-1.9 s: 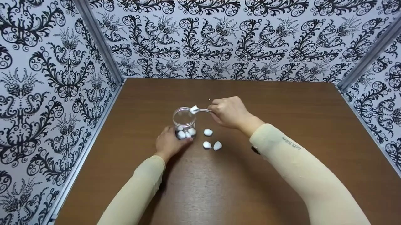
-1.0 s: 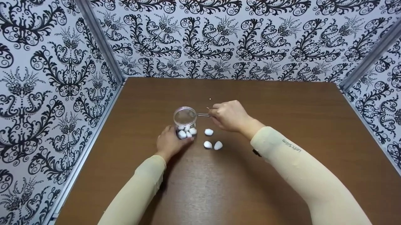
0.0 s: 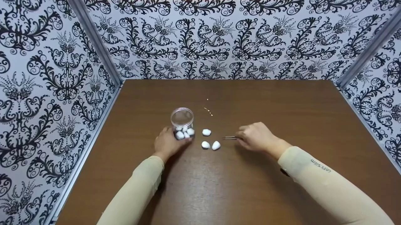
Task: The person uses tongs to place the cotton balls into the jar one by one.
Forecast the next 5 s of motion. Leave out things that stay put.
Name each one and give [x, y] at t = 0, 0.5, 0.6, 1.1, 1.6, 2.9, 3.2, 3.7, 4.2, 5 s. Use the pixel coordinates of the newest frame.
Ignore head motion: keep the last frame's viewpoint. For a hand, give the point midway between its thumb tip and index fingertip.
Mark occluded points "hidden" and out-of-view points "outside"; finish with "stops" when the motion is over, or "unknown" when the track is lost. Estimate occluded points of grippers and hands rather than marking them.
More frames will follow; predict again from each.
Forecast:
metal tongs: [231, 137] [231, 139] [231, 140] [227, 142] [225, 143] [232, 131] [224, 122] [205, 110] [195, 115] [220, 126]
white cotton ball: [216, 146] [216, 146] [216, 146] [216, 146] [216, 146] [222, 133] [214, 124] [195, 111] [185, 117] hidden
right hand: [240, 141] [240, 142] [239, 143] [238, 144] [237, 146] [240, 134] [233, 125] [214, 113] [204, 117] [227, 129]

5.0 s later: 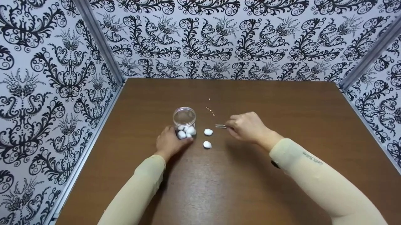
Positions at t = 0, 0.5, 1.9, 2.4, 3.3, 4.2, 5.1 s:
metal tongs: [222, 126] [227, 136] [216, 144] [217, 142] [228, 137] [225, 127] [221, 118]
white cotton ball: [207, 144] [207, 144] [207, 144] [208, 144] [217, 139] [216, 129] [211, 119]
right hand: [229, 129] [236, 140] [227, 147] [228, 145] [237, 140] [235, 130] [229, 120]

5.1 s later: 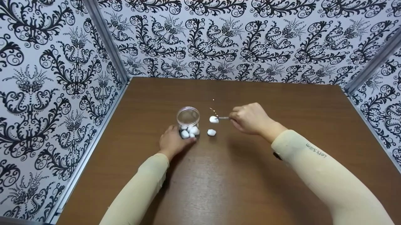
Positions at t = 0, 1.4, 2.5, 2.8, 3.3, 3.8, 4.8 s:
metal tongs: [224, 118] [214, 113] [224, 130] [221, 131] [220, 132] [221, 131] [226, 118]
white cotton ball: [212, 133] [212, 133] [212, 133] [212, 133] [211, 132] [212, 131] [216, 118]
right hand: [233, 121] [223, 116] [234, 133] [232, 134] [231, 136] [231, 134] [235, 121]

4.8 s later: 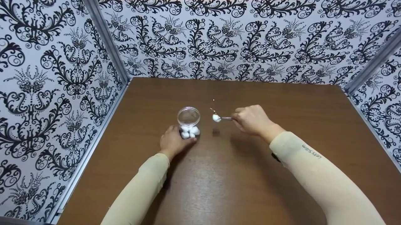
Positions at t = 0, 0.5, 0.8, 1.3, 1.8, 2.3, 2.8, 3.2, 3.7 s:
metal tongs: [227, 118] [208, 112] [201, 115] [207, 116] [230, 126] [232, 135] stops
white cotton ball: [216, 118] [197, 112] [191, 116] hidden hidden hidden hidden hidden hidden
right hand: [236, 121] [218, 114] [211, 118] [216, 118] [238, 129] [241, 139] stops

